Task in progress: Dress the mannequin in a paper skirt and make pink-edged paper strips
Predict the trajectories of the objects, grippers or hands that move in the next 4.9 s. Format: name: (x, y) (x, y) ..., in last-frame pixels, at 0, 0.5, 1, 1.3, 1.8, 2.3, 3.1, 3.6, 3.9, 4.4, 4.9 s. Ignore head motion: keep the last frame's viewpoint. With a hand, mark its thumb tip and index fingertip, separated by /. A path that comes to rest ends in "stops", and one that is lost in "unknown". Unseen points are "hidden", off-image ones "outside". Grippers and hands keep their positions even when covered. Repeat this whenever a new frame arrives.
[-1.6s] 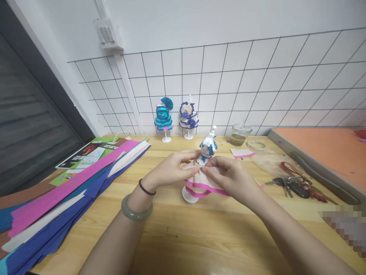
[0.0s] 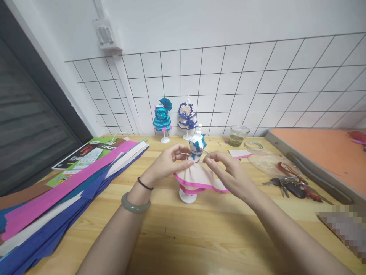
pleated cream paper skirt strip with pink edge: (200, 177) (199, 178) (199, 176) (200, 176) (200, 176) (200, 176) (194, 170) (193, 169) (195, 172) (196, 174) (197, 174)
right hand: (209, 161)/(206, 165) (199, 168)/(201, 174) (201, 167)/(200, 171) (203, 167)/(200, 169) (202, 167)/(200, 169) (202, 166)/(202, 168) (202, 175)/(195, 177) (198, 187)/(188, 183) (206, 161)/(202, 164) (199, 169)/(204, 171) (195, 169)/(198, 172)

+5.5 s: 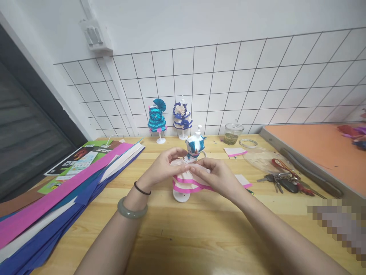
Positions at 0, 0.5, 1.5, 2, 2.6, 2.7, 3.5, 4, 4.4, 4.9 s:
small white mannequin with teal bodice: (191, 163) (191, 164) (192, 162) (191, 161) (192, 162) (192, 162) (193, 162) (191, 161) (186, 160) (184, 159)
pleated cream paper skirt strip with pink edge: (191, 176) (192, 176) (195, 175) (194, 172) (194, 172) (194, 172) (193, 172) (193, 170) (187, 167) (187, 168)
left hand: (192, 167)/(190, 156) (191, 167)/(190, 156) (191, 163)/(191, 151) (190, 162)/(189, 152) (191, 163)/(190, 153) (191, 163)/(190, 153) (193, 163)/(194, 155) (193, 160)/(191, 154) (189, 157)/(186, 152) (186, 156)/(184, 147)
right hand: (192, 168)/(194, 175) (194, 167)/(193, 172) (196, 163)/(194, 166) (196, 164)/(197, 166) (196, 164)/(194, 164) (196, 164)/(194, 165) (196, 163)/(199, 165) (199, 160)/(200, 157) (192, 174)/(187, 173) (193, 184)/(185, 184)

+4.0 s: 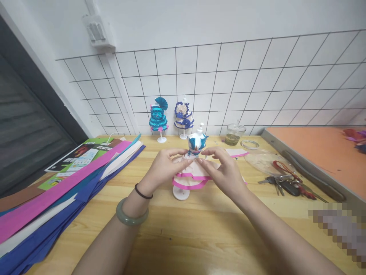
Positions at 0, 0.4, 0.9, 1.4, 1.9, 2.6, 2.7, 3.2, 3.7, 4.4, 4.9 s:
small white mannequin with teal bodice: (192, 160) (187, 159) (185, 159) (188, 160) (190, 161) (189, 162) (190, 162) (191, 163) (191, 163) (183, 159) (184, 160)
pleated cream paper skirt strip with pink edge: (193, 170) (188, 167) (187, 168) (192, 171) (191, 172) (190, 172) (190, 172) (191, 173) (191, 173) (190, 161) (189, 162)
left hand: (194, 160)/(192, 154) (190, 156)/(186, 152) (187, 156)/(185, 147) (189, 160)/(188, 152) (191, 162)/(194, 153) (192, 162)/(191, 154) (191, 163)/(191, 154) (192, 163)/(193, 154) (195, 165)/(191, 155) (184, 151)/(181, 152) (186, 152)/(183, 153)
right hand: (201, 160)/(201, 157) (193, 174)/(188, 172) (194, 184)/(185, 184) (196, 163)/(198, 162) (195, 165)/(196, 166) (193, 168)/(191, 167) (194, 166)/(193, 167) (195, 166)/(195, 167) (195, 165)/(196, 167) (193, 171)/(192, 165) (197, 174)/(191, 175)

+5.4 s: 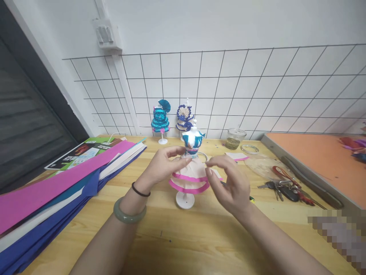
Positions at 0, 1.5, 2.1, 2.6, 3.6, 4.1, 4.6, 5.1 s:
small white mannequin with teal bodice: (190, 162) (192, 165) stops
left hand: (191, 158)/(192, 153) (195, 164)/(198, 154) (193, 164)/(200, 156) (196, 164)/(200, 158) (197, 165)/(200, 158) (198, 166)/(201, 159) (200, 167)/(202, 160) (197, 165)/(198, 158)
right hand: (207, 176)/(203, 172) (202, 169)/(205, 170) stops

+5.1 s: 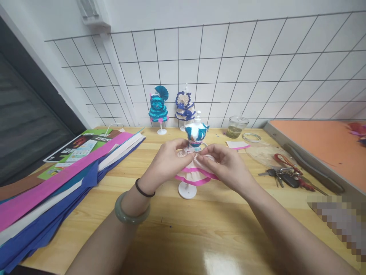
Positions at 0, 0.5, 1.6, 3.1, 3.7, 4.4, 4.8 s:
small white mannequin with teal bodice: (193, 154) (193, 153) (193, 155) (186, 151) (185, 152) (188, 154) (190, 155)
pleated cream paper skirt strip with pink edge: (196, 163) (196, 163) (198, 165) (190, 158) (189, 159) (190, 160) (193, 161)
left hand: (196, 154)/(197, 146) (200, 155)/(195, 147) (196, 155)/(199, 148) (190, 148)/(188, 145) (190, 149)/(188, 147) (192, 150)/(189, 148) (195, 152)/(193, 148)
right hand: (199, 157)/(199, 157) (201, 155)/(199, 155) (201, 159)/(198, 159) (202, 164)/(191, 161) (200, 163)/(192, 164) (198, 165)/(191, 166) (204, 166)/(196, 169)

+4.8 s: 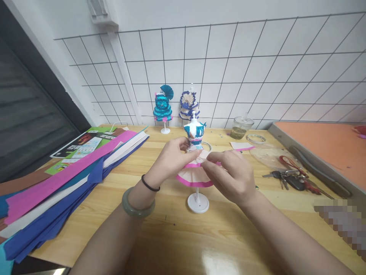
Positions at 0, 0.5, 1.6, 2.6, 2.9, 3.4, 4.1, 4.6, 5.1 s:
pleated cream paper skirt strip with pink edge: (200, 160) (201, 159) (203, 169) (202, 166) (203, 165) (208, 167) stops
left hand: (201, 151)/(199, 148) (200, 149)/(198, 143) (201, 160)/(206, 149) (203, 157)/(205, 147) (203, 157)/(206, 147) (204, 155)/(204, 147) (204, 158)/(206, 149) (202, 157)/(204, 150) (202, 155)/(206, 148)
right hand: (210, 166)/(203, 168) (215, 154)/(214, 147) (203, 163)/(199, 150) (205, 161)/(211, 163) (205, 162)/(208, 162) (210, 161)/(208, 165) (209, 163)/(202, 166) stops

